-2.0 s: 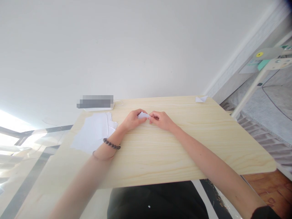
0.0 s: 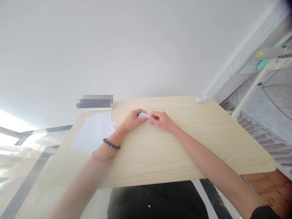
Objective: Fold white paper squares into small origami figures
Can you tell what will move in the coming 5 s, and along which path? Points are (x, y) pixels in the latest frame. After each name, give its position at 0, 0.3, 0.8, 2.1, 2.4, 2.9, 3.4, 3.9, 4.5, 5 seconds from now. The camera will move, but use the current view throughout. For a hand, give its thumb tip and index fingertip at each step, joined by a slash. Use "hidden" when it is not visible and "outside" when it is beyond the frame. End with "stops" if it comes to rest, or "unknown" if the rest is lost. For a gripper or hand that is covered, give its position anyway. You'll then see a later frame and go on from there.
small folded white origami paper: (144, 116) (146, 114) (147, 115) (150, 116) (151, 115) (152, 115) (153, 114) (155, 111) (151, 118) (148, 120)
left hand: (148, 119)/(147, 115) (148, 118)/(147, 115) (149, 119)/(148, 117) (147, 120)/(148, 118) (146, 120)/(148, 117) (147, 120)/(148, 117) (147, 119)/(148, 119) (145, 118)/(145, 123) (148, 117)/(148, 120) (148, 116)/(148, 118)
right hand: (151, 119)/(150, 121) (152, 117)/(152, 119) (151, 120)/(152, 121) (151, 119)/(152, 123) (151, 119)/(153, 122) (152, 118)/(154, 122) (153, 117)/(155, 121) (155, 114)/(157, 118) (150, 122)/(153, 125) (150, 119)/(153, 126)

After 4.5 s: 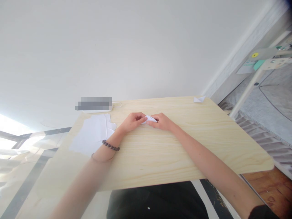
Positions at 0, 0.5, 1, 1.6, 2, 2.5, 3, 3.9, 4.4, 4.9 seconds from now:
right hand: (149, 123)/(152, 126) (149, 120)/(152, 127) (150, 118)/(153, 125) (150, 118)/(154, 124) (150, 118)/(155, 124) (151, 116)/(156, 122) (151, 115)/(154, 121) (152, 114)/(156, 120) (150, 118)/(151, 124) (151, 117)/(154, 123)

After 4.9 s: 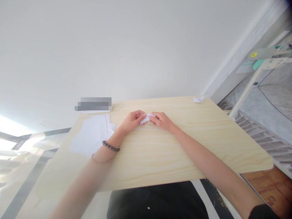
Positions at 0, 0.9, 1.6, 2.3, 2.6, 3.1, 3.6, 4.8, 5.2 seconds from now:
left hand: (146, 116)/(147, 118) (149, 123)/(149, 113) (149, 121)/(149, 112) (149, 120)/(148, 113) (149, 121)/(148, 113) (148, 120)/(149, 112) (147, 118)/(147, 116) (146, 118)/(146, 116) (147, 119)/(146, 119)

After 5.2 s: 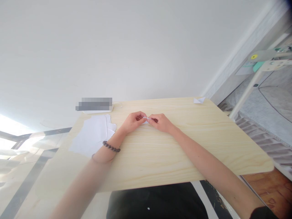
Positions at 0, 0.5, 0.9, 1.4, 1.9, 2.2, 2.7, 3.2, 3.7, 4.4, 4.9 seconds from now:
small folded white origami paper: (146, 120) (146, 120) (147, 117) (147, 117) (148, 116) (149, 114) (149, 116) stops
right hand: (149, 121)/(150, 124) (149, 120)/(150, 124) (150, 119)/(150, 122) (151, 117)/(151, 121) (151, 117)/(151, 120) (152, 115)/(151, 117) (152, 116)/(151, 118) stops

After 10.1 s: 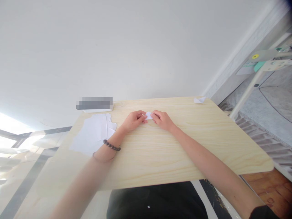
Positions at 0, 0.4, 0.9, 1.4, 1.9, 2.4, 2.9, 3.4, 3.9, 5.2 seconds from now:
left hand: (147, 116)/(148, 117) (147, 116)/(147, 121) (147, 116)/(146, 120) (147, 117)/(147, 120) (147, 115)/(147, 120) (149, 119)/(150, 109) (148, 118)/(148, 111) (147, 114)/(148, 114) (146, 112)/(150, 119) (147, 116)/(149, 115)
right hand: (152, 115)/(155, 121) (151, 116)/(154, 121) (151, 116)/(154, 121) (151, 116)/(156, 121) (152, 114)/(155, 120) (151, 114)/(154, 118) (151, 117)/(149, 116) (152, 117)/(154, 118) (149, 118)/(151, 119) (150, 115)/(150, 115)

